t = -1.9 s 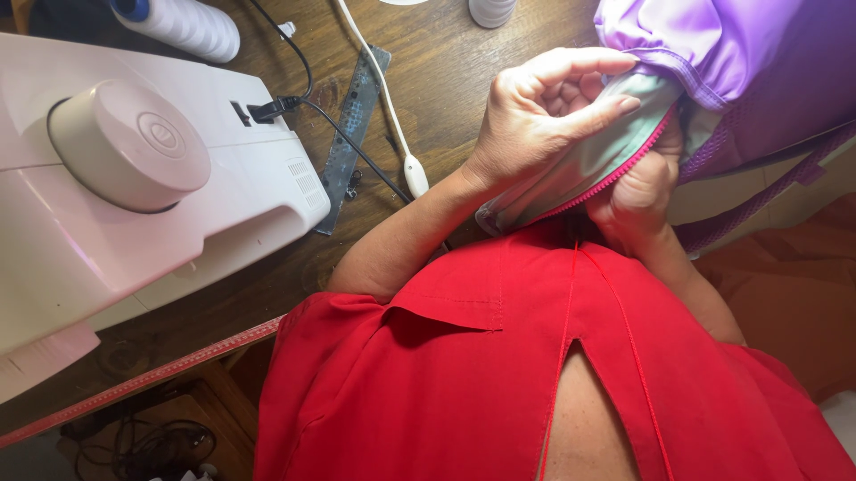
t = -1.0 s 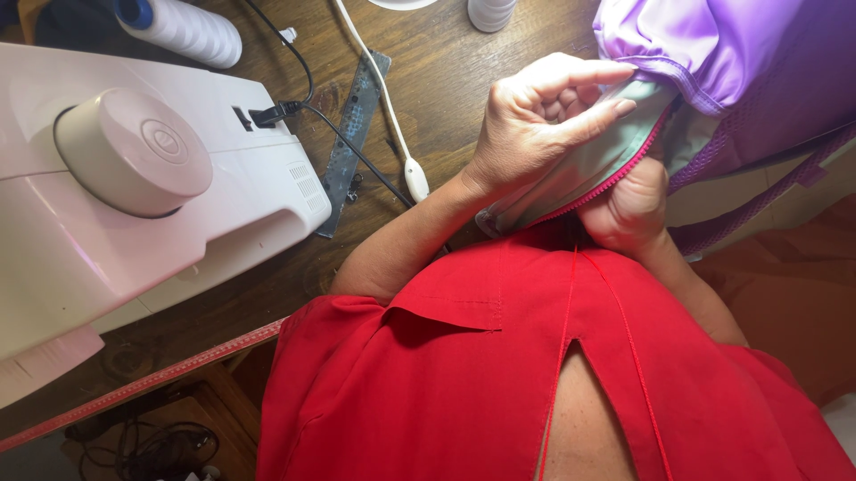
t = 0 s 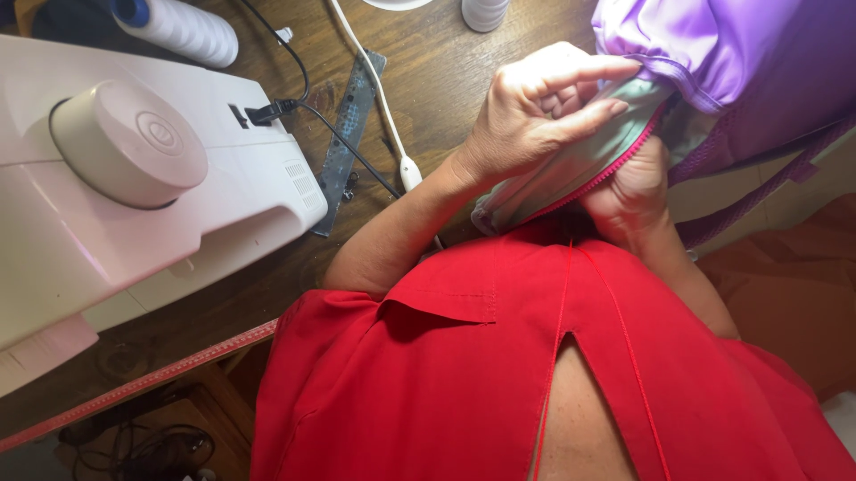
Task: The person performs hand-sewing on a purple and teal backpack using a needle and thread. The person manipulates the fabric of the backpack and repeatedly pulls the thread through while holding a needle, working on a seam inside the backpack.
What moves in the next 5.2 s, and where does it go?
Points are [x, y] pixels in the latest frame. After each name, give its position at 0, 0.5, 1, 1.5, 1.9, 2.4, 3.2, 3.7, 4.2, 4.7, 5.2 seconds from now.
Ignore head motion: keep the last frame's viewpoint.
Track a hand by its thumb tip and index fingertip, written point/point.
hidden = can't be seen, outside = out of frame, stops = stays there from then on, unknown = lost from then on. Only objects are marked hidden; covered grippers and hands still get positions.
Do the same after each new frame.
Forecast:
purple and teal backpack: [702, 88] [692, 65] [648, 103] [699, 103] [693, 63] [697, 83] [704, 93] [705, 91] [702, 93] [702, 87] [693, 48]
sewing needle with white thread: hidden hidden hidden [527, 206] [621, 87] [602, 87] [604, 89] [605, 87] [604, 86] [601, 76] [611, 30]
left hand: [618, 104]/[628, 65] [638, 72]/[627, 55] [464, 199]/[446, 194] [560, 245]/[561, 243] [588, 67]/[565, 12] [596, 73]/[613, 51] [603, 77]/[614, 18] [600, 77]/[613, 20] [597, 78]/[607, 22] [600, 71]/[607, 31] [604, 47]/[611, 40]
right hand: [617, 104]/[588, 77] [645, 116]/[656, 102] [667, 50]/[654, 41] [572, 263]/[563, 254] [598, 98]/[612, 96] [598, 92]/[600, 93] [599, 97]/[602, 101] [601, 95]/[608, 95] [597, 90]/[606, 94] [600, 81]/[617, 82] [612, 69]/[647, 65]

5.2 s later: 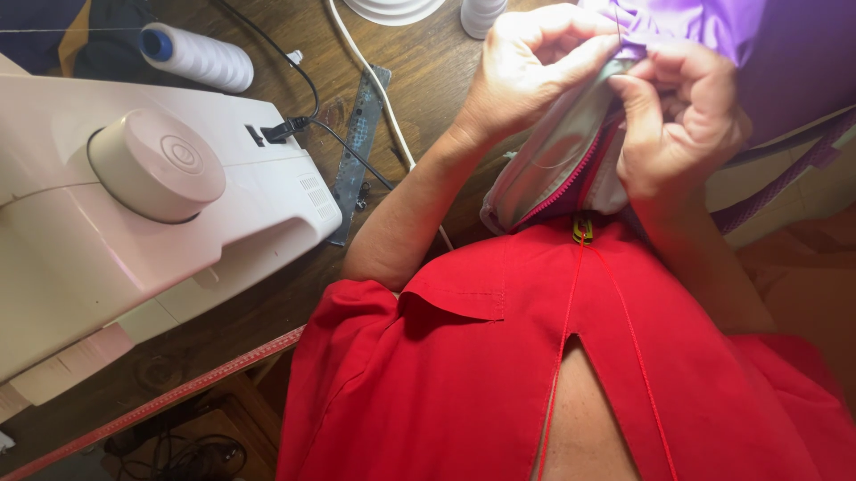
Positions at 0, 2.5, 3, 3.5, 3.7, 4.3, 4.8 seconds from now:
purple and teal backpack: [702, 37] [690, 159] [662, 162] [633, 181] [636, 176] [641, 152] [638, 153]
sewing needle with white thread: [618, 27] hidden hidden [684, 153] [711, 155] [717, 77] [703, 59]
left hand: [612, 43]/[619, 36] [650, 145]/[635, 161] [712, 163]/[728, 119] [691, 167]/[703, 148] [694, 164]/[698, 142] [696, 129]/[666, 139] [702, 129]/[673, 122]
right hand: [622, 64]/[657, 58] outside unknown

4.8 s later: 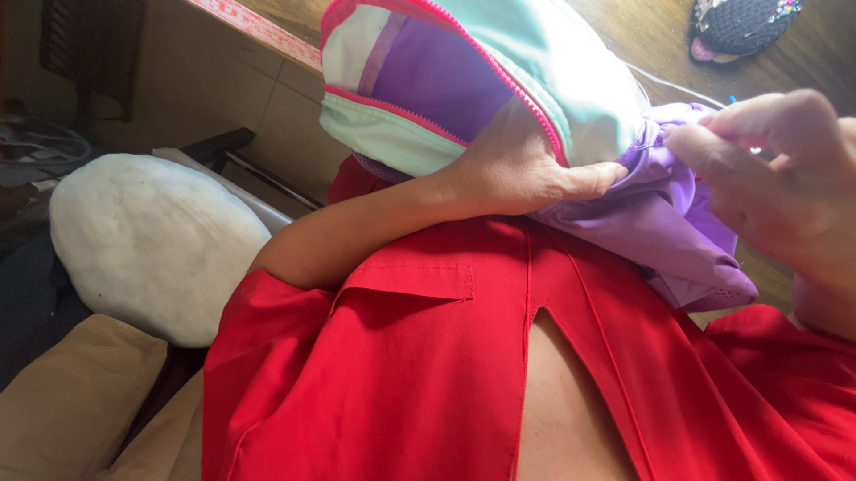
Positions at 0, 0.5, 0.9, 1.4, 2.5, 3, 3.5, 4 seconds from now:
purple and teal backpack: [568, 140] [570, 147] [570, 144] [562, 139] [570, 113] [578, 112] [578, 110] [583, 102]
sewing needle with white thread: [666, 131] [653, 140] [641, 136] [635, 152] [646, 127] [672, 106] [669, 108] [636, 127]
left hand: [624, 166]/[609, 146] [617, 165]/[566, 169] [609, 171]/[534, 161] [614, 165]/[630, 157] [638, 124]/[647, 115] [646, 129]/[644, 135] [653, 129]/[648, 137] [640, 112]/[647, 104]
right hand: [693, 141]/[681, 135] [662, 154]/[637, 141] [693, 122]/[648, 148] [672, 100]/[642, 139] [651, 171]/[637, 151] [679, 101]/[696, 83] [681, 79]/[696, 92] [682, 138]/[641, 129]

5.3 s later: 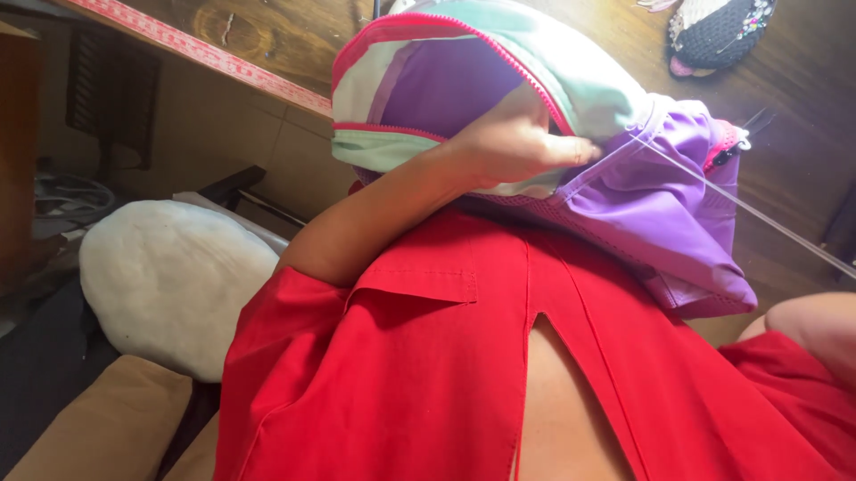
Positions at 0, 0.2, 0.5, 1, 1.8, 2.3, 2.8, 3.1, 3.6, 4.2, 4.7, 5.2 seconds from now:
purple and teal backpack: [568, 127] [570, 136] [567, 135] [556, 131] [557, 133] [555, 136] [554, 135] [551, 131] [548, 130] [558, 118] [555, 142] [549, 141]
sewing needle with white thread: hidden hidden hidden [651, 123] [659, 122] [646, 125] [634, 127] [626, 121] [623, 143] [637, 89] [596, 90] [576, 88]
left hand: [605, 150]/[639, 120] [608, 155]/[641, 134] [617, 156]/[637, 129] [616, 147]/[628, 126] [612, 146]/[565, 150] [595, 151]/[571, 151] [591, 152]/[588, 147] [593, 148]/[594, 142] [599, 151]/[558, 148] [602, 127]/[597, 86] [588, 87]/[560, 46] [586, 92]/[569, 52]
right hand: [650, 312]/[633, 289] [678, 262]/[655, 240] [717, 183]/[692, 152] [724, 124]/[664, 121] [675, 131]/[712, 124] [654, 137]/[694, 131] [679, 77]/[645, 121] [636, 89]/[621, 107] [630, 121]/[621, 125] [595, 150]/[649, 69] [595, 99]/[611, 64] [586, 100]/[584, 91]

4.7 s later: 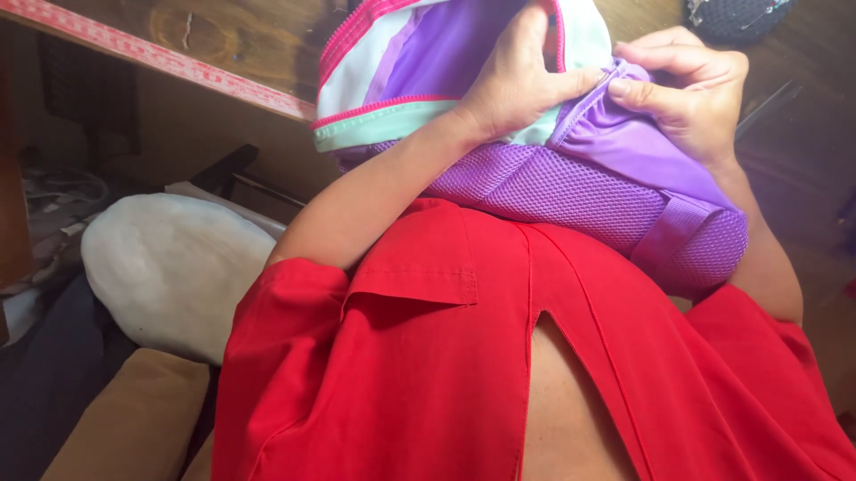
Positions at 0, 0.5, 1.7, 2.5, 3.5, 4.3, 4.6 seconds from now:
purple and teal backpack: [562, 134] [556, 134] [558, 140] [574, 106] [573, 109] [572, 115] [567, 116]
sewing needle with white thread: [609, 76] [587, 85] hidden [647, 81] [633, 85] [631, 102] [632, 100]
left hand: [600, 72]/[569, 23] [598, 80]/[579, 32] [610, 101]/[598, 53] [610, 121]/[593, 70] [601, 123]/[577, 91] [602, 126]/[588, 80] [599, 122]/[586, 74]
right hand: [607, 87]/[626, 46] [598, 99]/[596, 89] [714, 146]/[677, 155] [731, 86]/[652, 79] [699, 68]/[633, 89] [637, 83]/[632, 80] [637, 83]/[630, 77]

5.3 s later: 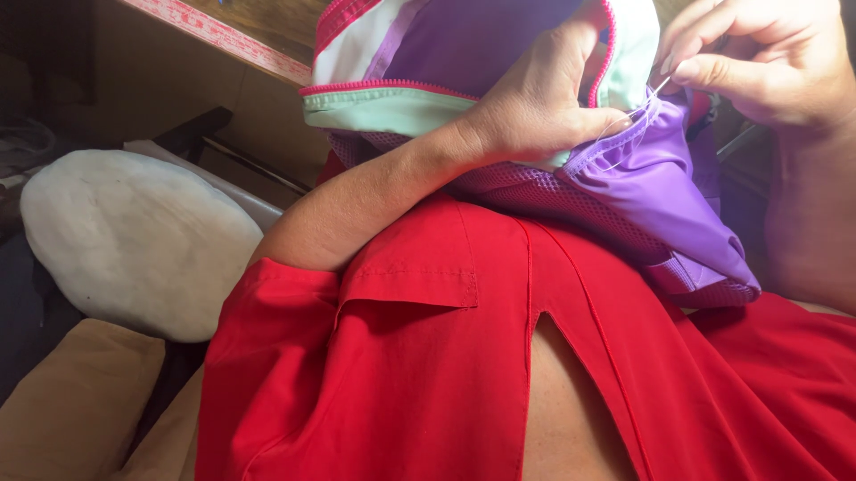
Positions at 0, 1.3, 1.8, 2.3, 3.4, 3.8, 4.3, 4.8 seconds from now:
purple and teal backpack: [568, 154] [561, 138] [558, 137] [560, 136] [550, 137] stops
sewing needle with white thread: [661, 84] [653, 110] [665, 93] [642, 109] [628, 121] [628, 115] [627, 108] [657, 79]
left hand: [625, 119]/[625, 60] [623, 83]/[645, 49] [649, 89]/[643, 28] [633, 70]/[621, 35] [613, 71]/[598, 54] [611, 83]/[609, 50] [611, 66]/[583, 53] [600, 82]/[588, 60]
right hand: [673, 74]/[676, 71] [677, 169]/[652, 163] [678, 105]/[706, 78] [621, 122]/[669, 100] [697, 99]/[653, 115] [649, 194]/[622, 185] [637, 82]/[654, 75] [679, 46]/[679, 63]

